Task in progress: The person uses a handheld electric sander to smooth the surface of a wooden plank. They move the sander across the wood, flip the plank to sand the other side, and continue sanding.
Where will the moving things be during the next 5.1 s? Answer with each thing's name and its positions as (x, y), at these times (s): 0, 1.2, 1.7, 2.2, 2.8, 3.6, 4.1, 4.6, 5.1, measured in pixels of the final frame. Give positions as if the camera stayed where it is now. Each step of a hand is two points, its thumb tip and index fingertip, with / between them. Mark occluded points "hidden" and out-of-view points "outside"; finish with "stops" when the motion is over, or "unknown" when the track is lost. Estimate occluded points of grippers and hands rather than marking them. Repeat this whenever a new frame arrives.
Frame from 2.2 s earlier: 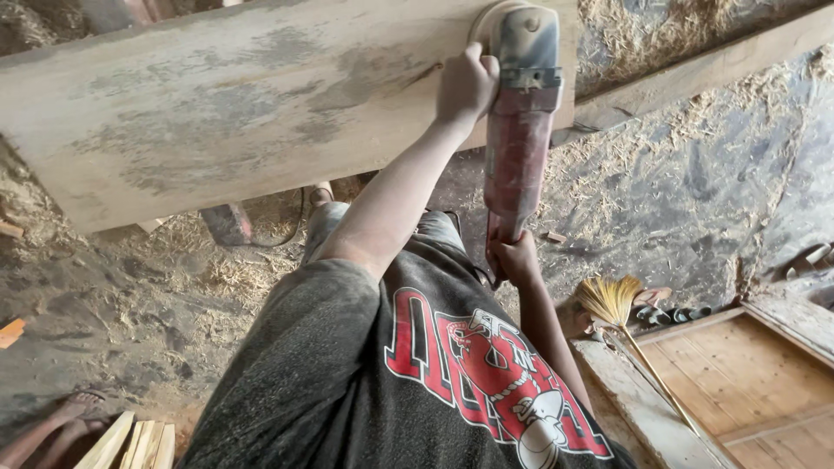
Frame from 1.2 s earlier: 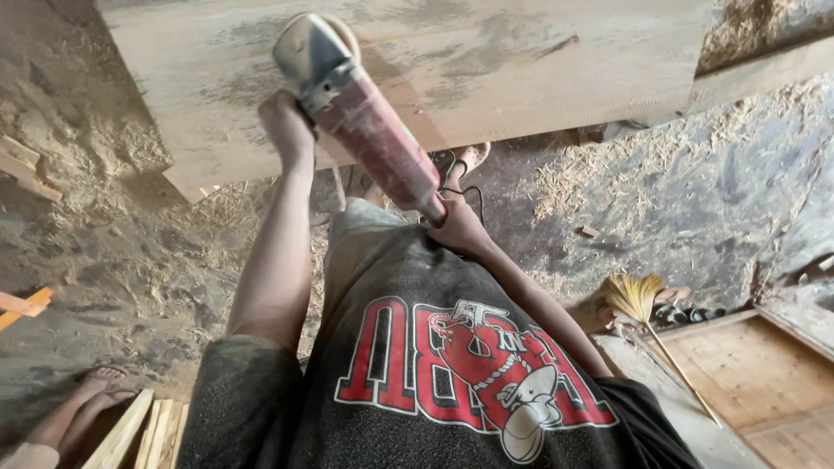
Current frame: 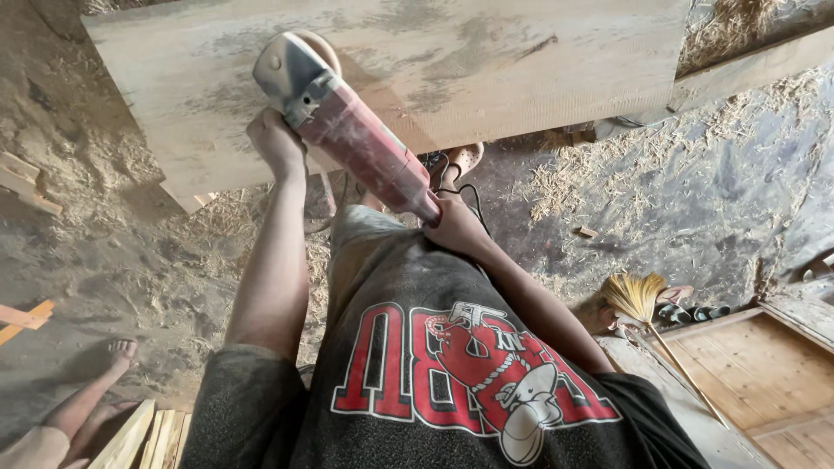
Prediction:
red electric disc sander: (344, 128) (374, 137) (592, 111) (588, 102) (579, 106) (555, 97) (652, 99) (605, 76) (622, 98)
left hand: (281, 116)/(286, 128) (312, 127)/(315, 137) (561, 51)/(557, 66) (552, 46)/(549, 63) (544, 61)/(549, 72) (516, 60)/(520, 69) (632, 34)/(621, 49) (570, 21)/(570, 36) (585, 50)/(589, 62)
right hand: (428, 226)/(431, 216) (444, 240)/(451, 230) (572, 235)/(575, 236) (578, 223)/(583, 227) (578, 229)/(583, 227) (577, 218)/(580, 215) (617, 219)/(620, 225) (604, 203)/(606, 203) (620, 221)/(622, 219)

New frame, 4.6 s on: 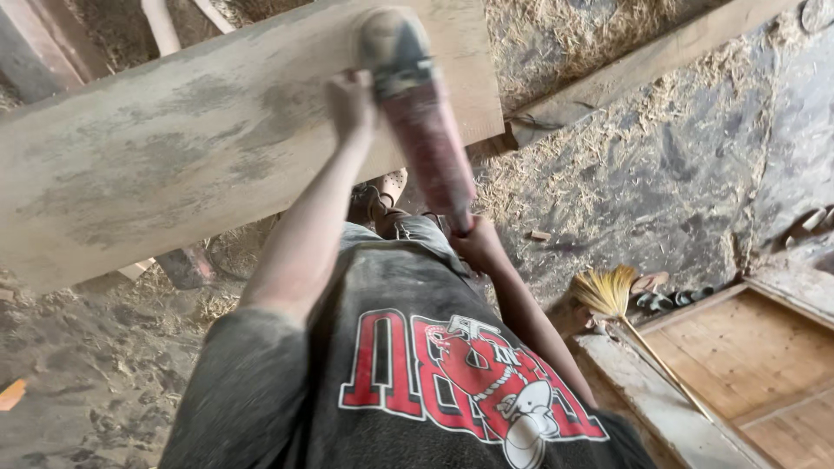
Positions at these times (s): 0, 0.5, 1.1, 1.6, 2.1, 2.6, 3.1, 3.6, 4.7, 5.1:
red electric disc sander: (417, 120) (438, 138) (455, 112) (501, 70) (496, 46) (410, 91) (502, 80) (508, 71) (500, 72) (458, 99)
left hand: (362, 75)/(370, 88) (384, 100)/(395, 110) (405, 55)/(410, 66) outside/(450, 2) outside (356, 40)/(367, 54) (452, 5)/(456, 16) outside/(464, 1) (445, 6)/(443, 20) (400, 38)/(404, 53)
right hand: (454, 239)/(459, 238) (469, 256)/(473, 253) (476, 234)/(481, 236) (490, 203)/(492, 202) (483, 189)/(484, 187) (453, 215)/(457, 215) (488, 209)/(493, 211) (489, 201)/(491, 202) (501, 205)/(505, 206) (474, 224)/(477, 224)

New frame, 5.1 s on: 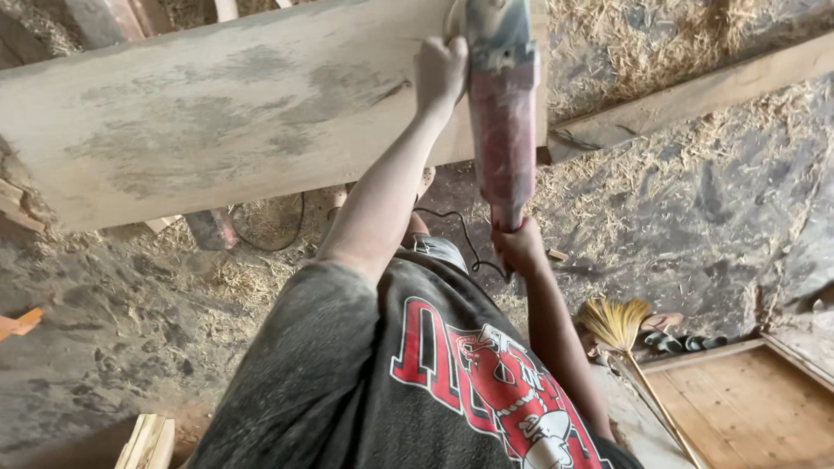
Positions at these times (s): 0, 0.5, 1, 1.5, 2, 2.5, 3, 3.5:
red electric disc sander: (502, 107) (358, 141) (302, 192) (467, 215) (542, 212) (449, 207) (289, 223) (396, 222)
left hand: (454, 38)/(456, 53) (302, 105)/(307, 118) (246, 173)/(248, 182) (425, 177)/(430, 183) (510, 158)/(509, 164) (402, 171)/(408, 184) (234, 220)/(240, 220) (349, 206)/(353, 212)
right hand: (496, 235)/(499, 235) (399, 259)/(407, 255) (361, 298)/(368, 282) (472, 312)/(478, 306) (512, 309)/(513, 310) (458, 307)/(464, 305) (363, 304)/(372, 288) (430, 313)/(442, 309)

